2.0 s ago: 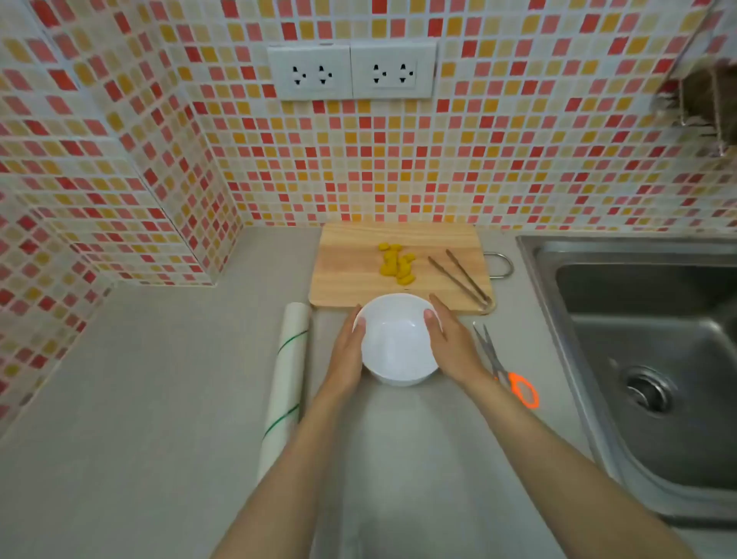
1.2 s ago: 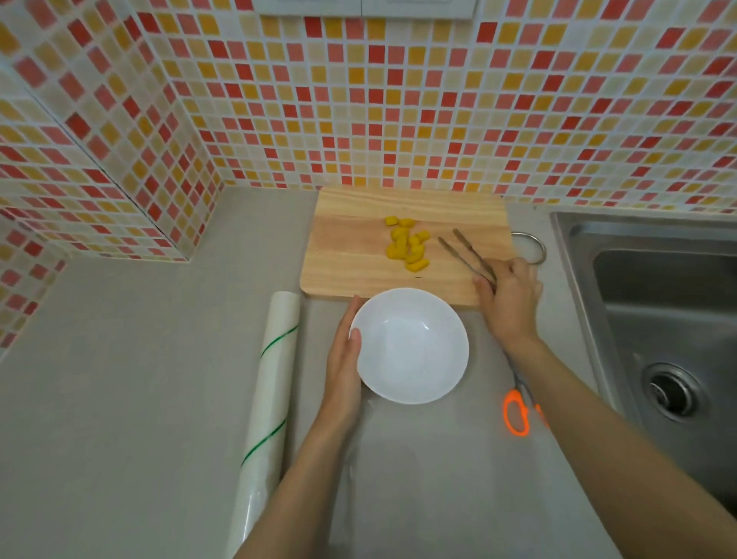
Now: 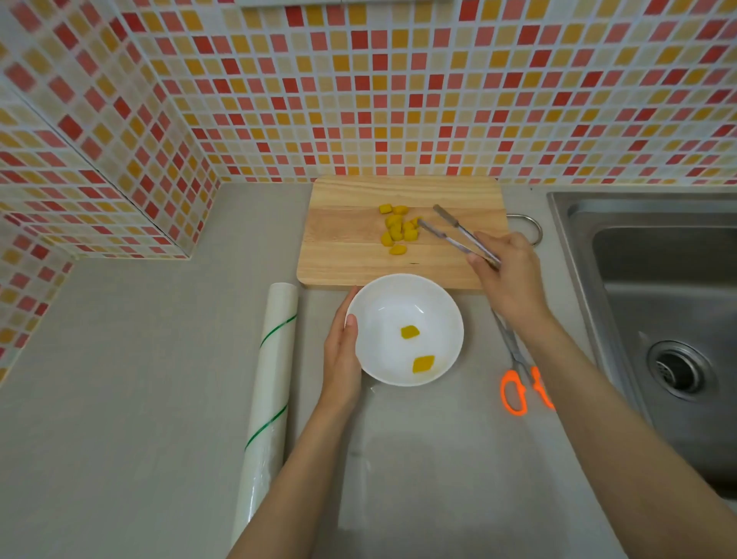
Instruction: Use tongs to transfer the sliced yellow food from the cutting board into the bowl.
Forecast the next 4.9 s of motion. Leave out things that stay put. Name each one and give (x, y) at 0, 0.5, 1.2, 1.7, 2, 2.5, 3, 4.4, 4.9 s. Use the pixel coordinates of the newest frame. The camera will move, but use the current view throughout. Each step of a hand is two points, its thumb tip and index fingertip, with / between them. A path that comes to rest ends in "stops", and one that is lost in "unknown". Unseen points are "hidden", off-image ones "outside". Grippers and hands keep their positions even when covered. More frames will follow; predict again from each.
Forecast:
metal tongs: (463, 239) (440, 244) (460, 268) (448, 260) (420, 314) (447, 227) (452, 260) (435, 265) (456, 254)
yellow food slice: (411, 234) (409, 232) (416, 346) stops
yellow food slice: hidden (408, 225) (418, 252) (419, 245) (392, 360) stops
yellow food slice: (416, 219) (416, 219) (416, 219) (416, 219) (416, 219) (416, 219) (424, 245) (397, 344) (397, 344)
yellow food slice: hidden hidden hidden hidden (393, 232) (393, 232) (393, 232) (393, 243) (379, 321)
right hand: (469, 254)/(474, 231) (445, 248)/(440, 238) (470, 283)/(469, 253) (459, 269)/(452, 256) (435, 324)/(423, 298) (455, 236)/(455, 225) (466, 272)/(461, 254) (447, 277)/(444, 254) (463, 266)/(458, 257)

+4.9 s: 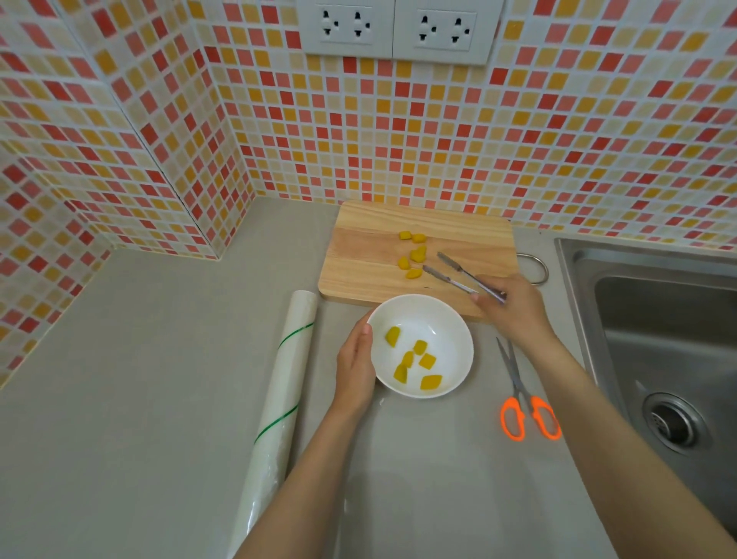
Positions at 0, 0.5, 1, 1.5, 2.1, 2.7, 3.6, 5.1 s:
metal tongs: (469, 281) (442, 267) (455, 313) (438, 278) (466, 302) (478, 262) (443, 249) (482, 284)
yellow food slice: (418, 255) (417, 252) (410, 338) (410, 338) (410, 338) (410, 338) (410, 338) hidden
yellow food slice: (403, 263) (403, 263) (403, 263) (403, 263) (428, 281) hidden hidden hidden
right hand: (474, 294)/(470, 285) (450, 273)/(446, 270) (465, 328)/(463, 302) (445, 289)/(447, 270) (475, 314)/(472, 295) (483, 279)/(490, 259) (450, 259)/(448, 246) (478, 296)/(506, 265)

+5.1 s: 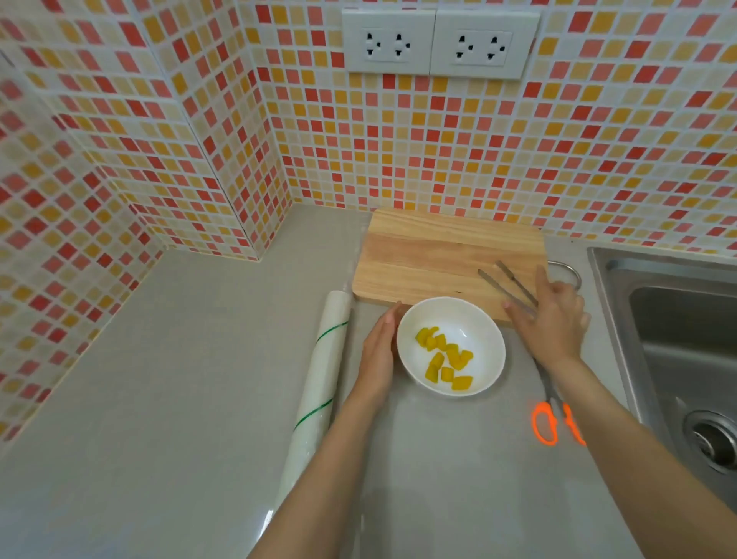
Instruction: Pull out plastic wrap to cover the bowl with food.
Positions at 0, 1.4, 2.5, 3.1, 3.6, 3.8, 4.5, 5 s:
green-striped roll of plastic wrap: (317, 398) (326, 408) (369, 347) (402, 353) (384, 358) (384, 356) (353, 345) (347, 356)
clear plastic wrap sheet: hidden hidden (407, 345) (447, 378) (431, 363) (451, 354) (436, 350) (424, 359)
left hand: (392, 315)/(407, 305) (321, 382)/(321, 351) (384, 352)/(392, 325) (427, 365)/(433, 331) (403, 370)/(413, 324) (410, 372)/(397, 308) (373, 297)/(381, 254) (367, 315)/(370, 284)
right hand: (509, 301)/(538, 271) (331, 387)/(331, 375) (418, 272)/(413, 295) (481, 269)/(473, 284) (460, 289)/(455, 301) (496, 278)/(486, 291) (521, 291)/(510, 301) (501, 327)/(494, 336)

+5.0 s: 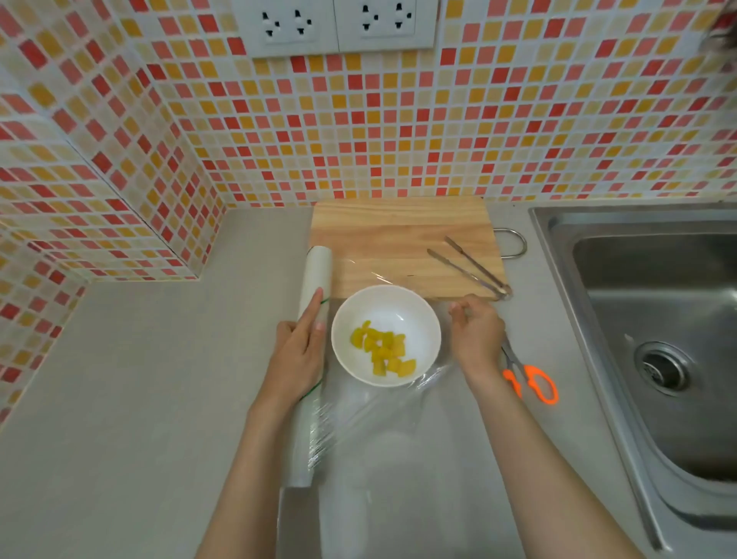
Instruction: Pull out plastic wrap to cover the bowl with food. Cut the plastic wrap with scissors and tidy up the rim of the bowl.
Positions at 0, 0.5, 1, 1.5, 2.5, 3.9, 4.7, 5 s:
green-striped roll of plastic wrap: (307, 363) (315, 360) (312, 359) (309, 360) (330, 368) (312, 368) stops
orange-handled scissors: (515, 363) (515, 363) (515, 363) (515, 363) (515, 363) (515, 363) (512, 395) (467, 504)
clear plastic wrap sheet: (386, 352) (383, 357) (382, 355) (378, 353) (397, 365) (379, 365) stops
left hand: (319, 318)/(317, 285) (327, 321)/(322, 293) (321, 322)/(319, 292) (318, 321)/(314, 294) (341, 325)/(335, 295) (306, 328)/(293, 303) (301, 326)/(289, 305) (301, 325)/(291, 305)
right hand: (457, 304)/(451, 313) (429, 320)/(412, 306) (431, 271)/(417, 257) (424, 260)/(384, 269) (403, 332)/(452, 290) (431, 349)/(458, 282) (525, 411)/(512, 400) (473, 553)/(463, 508)

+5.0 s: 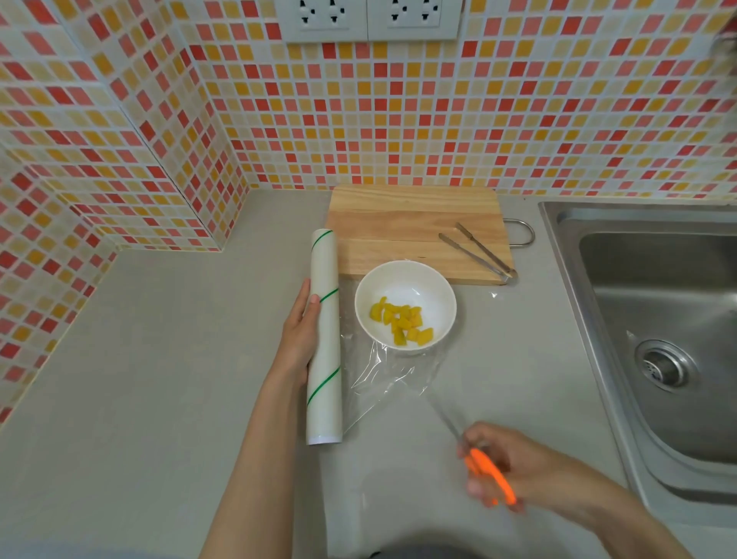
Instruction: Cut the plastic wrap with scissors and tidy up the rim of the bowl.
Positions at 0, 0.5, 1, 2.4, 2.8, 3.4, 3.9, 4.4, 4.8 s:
green-striped roll of plastic wrap: (325, 334) (315, 338) (312, 341) (312, 341) (301, 344) (287, 349) (274, 352) (264, 365) (270, 351)
orange-handled scissors: (465, 445) (364, 415) (351, 399) (329, 343) (325, 325) (319, 295) (313, 271) (311, 246) (481, 282)
left hand: (318, 293)/(308, 277) (313, 295)/(309, 278) (313, 296)/(309, 278) (318, 302)/(319, 284) (311, 301)/(310, 279) (307, 304)/(308, 282) (301, 311)/(301, 289) (288, 329)/(283, 303) (307, 343)/(295, 297)
right hand: (468, 494)/(461, 461) (344, 436)/(357, 434) (333, 402)/(359, 420) (324, 325)/(342, 358) (317, 304)/(337, 342) (311, 276)/(331, 311) (305, 252)/(324, 286) (301, 235)/(320, 262) (480, 297)/(489, 311)

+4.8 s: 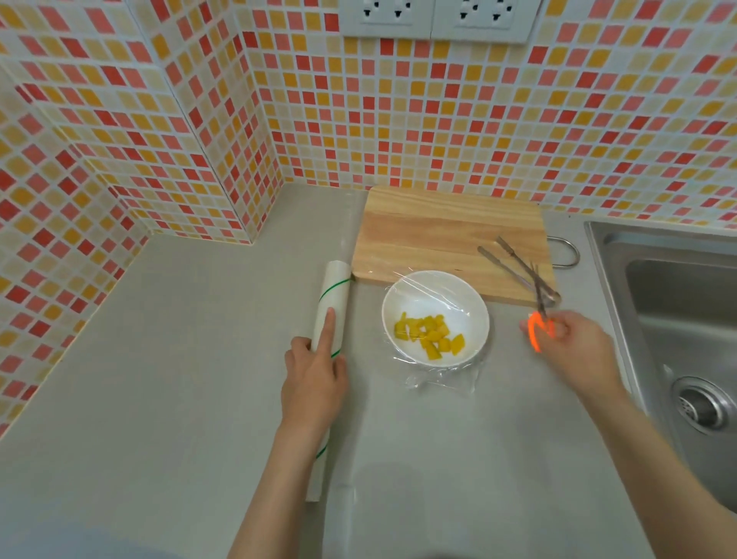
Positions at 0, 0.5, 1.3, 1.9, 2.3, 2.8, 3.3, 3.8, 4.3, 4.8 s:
white bowl: (435, 319) (435, 319) (450, 333) (439, 341) (438, 344) (449, 351) (455, 347) (448, 344) (457, 345) (459, 342)
green-striped roll of plastic wrap: (324, 375) (369, 352) stops
orange-handled scissors: (540, 311) (551, 365) (566, 367) stops
clear plastic wrap sheet: (435, 330) (435, 330) (456, 339) (444, 344) (442, 349) (453, 355) (468, 344) (458, 344) (470, 348) (473, 342)
left hand: (336, 351)/(327, 302) (386, 323)/(352, 295) (393, 277)/(403, 292) (388, 291)/(384, 282) (395, 309)/(390, 287) (380, 294)/(378, 276) (405, 340)/(389, 310) (378, 333)/(401, 312) (392, 361)/(396, 341) (395, 297)/(415, 285)
right hand: (524, 321)/(533, 337) (563, 384)/(570, 387) (491, 344)/(497, 315) (479, 292)/(464, 278) (491, 296)/(453, 304) (518, 320)/(498, 305) (492, 278)/(460, 276) (527, 303)/(484, 302) (530, 319)/(510, 304) (519, 340)/(519, 321)

